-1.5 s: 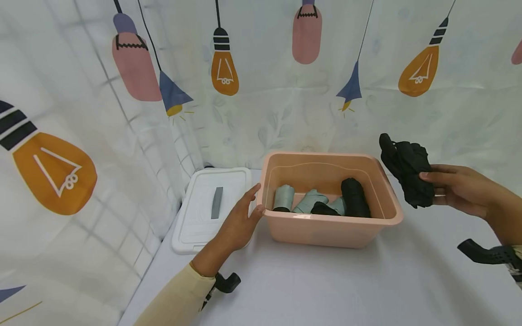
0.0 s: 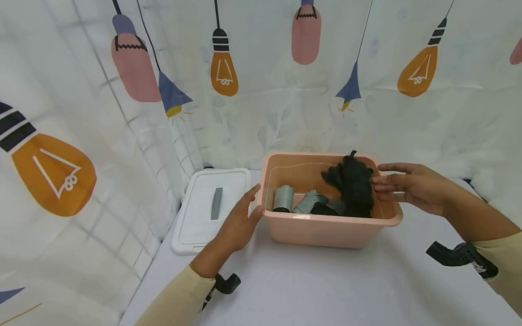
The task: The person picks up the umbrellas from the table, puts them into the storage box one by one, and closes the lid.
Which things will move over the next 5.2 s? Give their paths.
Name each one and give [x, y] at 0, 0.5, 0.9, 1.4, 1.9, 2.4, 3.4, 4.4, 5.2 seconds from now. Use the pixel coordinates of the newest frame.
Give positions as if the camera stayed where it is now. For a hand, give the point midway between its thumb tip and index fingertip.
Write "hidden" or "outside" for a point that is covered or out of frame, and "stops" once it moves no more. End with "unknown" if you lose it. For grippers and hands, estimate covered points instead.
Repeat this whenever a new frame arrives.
loosely folded black umbrella: [354, 184] [330, 196] stops
left hand: [253, 195] [253, 196] [253, 195] [254, 195] [253, 195] [252, 196] [189, 225] [175, 249] [165, 245]
right hand: [374, 172] [384, 170] [392, 179] [391, 202] [385, 230] [383, 237] stops

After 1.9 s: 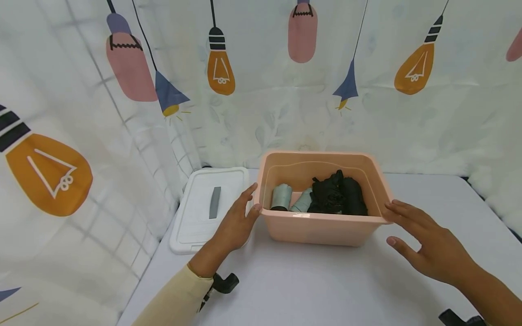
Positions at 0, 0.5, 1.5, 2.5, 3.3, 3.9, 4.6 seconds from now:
left hand: [250, 194] [249, 195] [187, 225] [173, 249] [164, 244] [157, 235] [173, 234]

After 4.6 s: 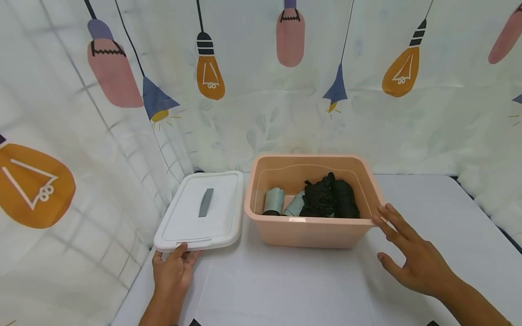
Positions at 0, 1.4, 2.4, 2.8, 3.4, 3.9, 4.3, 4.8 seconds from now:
white box lid with gray handle: [204, 206] [205, 205] [202, 191] [202, 185] [199, 178] [202, 175] [205, 172] [211, 169]
left hand: [163, 241] [160, 238] [156, 228] [154, 223] [149, 217] [150, 211] [153, 206] [156, 203]

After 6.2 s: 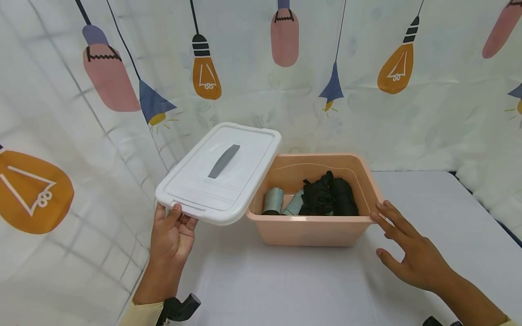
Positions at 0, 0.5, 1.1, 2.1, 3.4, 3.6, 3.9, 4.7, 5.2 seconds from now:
white box lid with gray handle: [223, 167] [226, 168] [232, 171] [253, 173] [266, 172] [269, 171] [273, 170] [279, 171] [283, 170]
left hand: [165, 197] [163, 196] [162, 195] [178, 188] [189, 181] [191, 180] [195, 177] [201, 173] [203, 170]
right hand: [371, 233] [367, 233] [371, 235] [371, 236] [372, 236] [372, 236] [372, 236] [369, 226] [375, 187]

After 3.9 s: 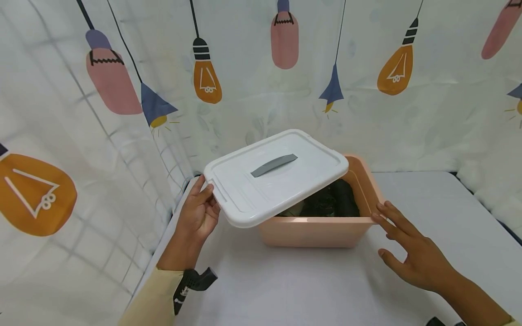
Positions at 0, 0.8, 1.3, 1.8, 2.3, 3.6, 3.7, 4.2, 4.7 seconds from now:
white box lid with gray handle: [274, 171] [280, 172] [284, 172] [287, 172] [289, 174] [303, 171] [303, 171] [306, 174] [308, 177]
left hand: [196, 179] [202, 175] [205, 172] [206, 171] [208, 169] [223, 165] [224, 164] [228, 164] [233, 166]
right hand: [373, 236] [371, 227] [375, 187] [364, 168] [361, 172] [375, 186] [375, 187] [379, 195] [381, 201]

